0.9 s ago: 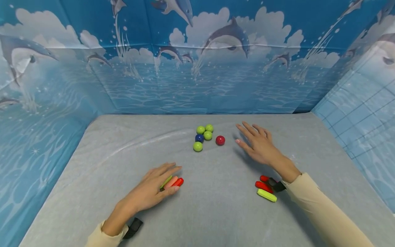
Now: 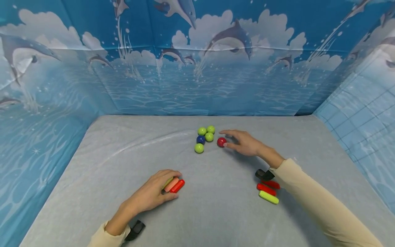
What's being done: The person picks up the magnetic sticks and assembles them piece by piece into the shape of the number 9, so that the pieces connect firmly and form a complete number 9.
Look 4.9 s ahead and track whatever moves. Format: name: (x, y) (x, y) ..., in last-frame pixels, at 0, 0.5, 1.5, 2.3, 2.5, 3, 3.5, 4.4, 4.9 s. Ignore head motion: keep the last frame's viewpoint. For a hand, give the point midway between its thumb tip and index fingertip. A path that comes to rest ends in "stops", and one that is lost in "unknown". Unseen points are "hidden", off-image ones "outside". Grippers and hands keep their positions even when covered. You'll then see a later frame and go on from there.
red magnetic ball: (222, 142) (222, 142) (224, 143) (229, 158) (229, 166) (228, 173) stops
red magnetic stick: (178, 187) (178, 187) (179, 187) (180, 187) (180, 187) (181, 186) (185, 184) (203, 177) (211, 173)
left hand: (186, 186) (185, 187) (187, 188) (188, 189) (188, 189) (188, 188) (191, 187) (211, 178) (219, 175)
right hand: (228, 139) (225, 142) (225, 146) (232, 162) (232, 169) (230, 176) stops

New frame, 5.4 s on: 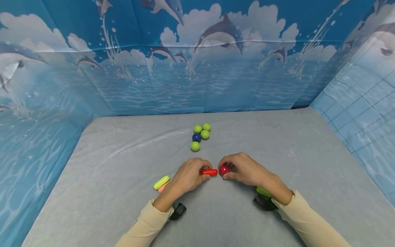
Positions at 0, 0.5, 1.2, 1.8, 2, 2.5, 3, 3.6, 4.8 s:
left hand: (217, 174) (218, 173) (218, 172) (212, 162) (210, 157) (205, 148) (204, 145) (203, 146) (204, 149)

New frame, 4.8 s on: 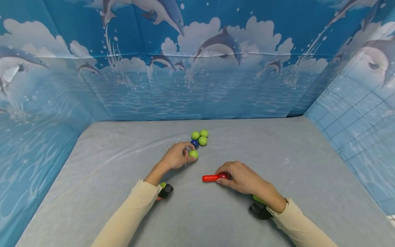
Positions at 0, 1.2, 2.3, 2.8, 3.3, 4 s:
green magnetic ball: (193, 155) (192, 166) (196, 176) stops
left hand: (202, 155) (203, 167) (207, 178) (208, 179) (196, 177) (176, 181)

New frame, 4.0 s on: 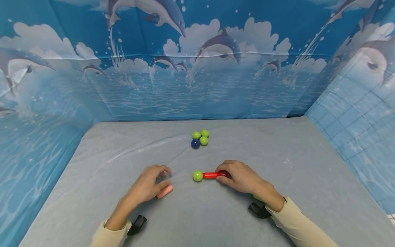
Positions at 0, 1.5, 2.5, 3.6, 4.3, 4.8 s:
yellow-green magnetic stick: hidden (165, 182) (191, 191) (198, 185) stops
left hand: (177, 178) (175, 182) (200, 182) (203, 175) stops

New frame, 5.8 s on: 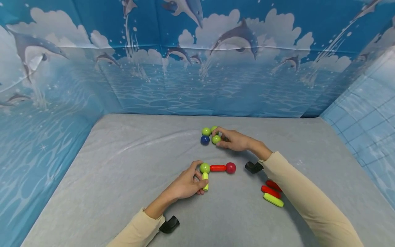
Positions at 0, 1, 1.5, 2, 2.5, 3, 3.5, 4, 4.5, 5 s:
green magnetic ball: (217, 140) (219, 141) (225, 140) (228, 154) (224, 174) (214, 193) (210, 195) stops
right hand: (220, 141) (221, 142) (229, 142) (232, 156) (228, 177) (218, 196) (215, 198) (218, 198) (234, 190) (251, 179)

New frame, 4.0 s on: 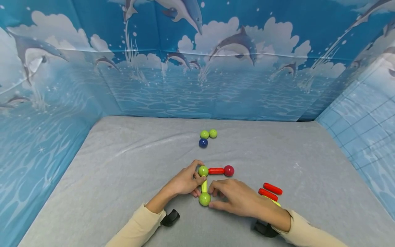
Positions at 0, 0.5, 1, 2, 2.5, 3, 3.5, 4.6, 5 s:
green magnetic ball: (203, 171) (204, 171) (203, 171) (206, 164) stops
yellow-green magnetic stick: (204, 185) (205, 184) (205, 184) (206, 176) stops
green magnetic ball: (205, 199) (205, 199) (205, 199) (206, 191) stops
red magnetic stick: (273, 189) (273, 189) (273, 189) (273, 189) (272, 187) (267, 182) (253, 177) (229, 186) (225, 189)
left hand: (212, 173) (212, 173) (212, 172) (216, 169) (217, 184) stops
right hand: (215, 201) (232, 194) (248, 182) (274, 186) (274, 187) (270, 182) (257, 179) (230, 188) (225, 191)

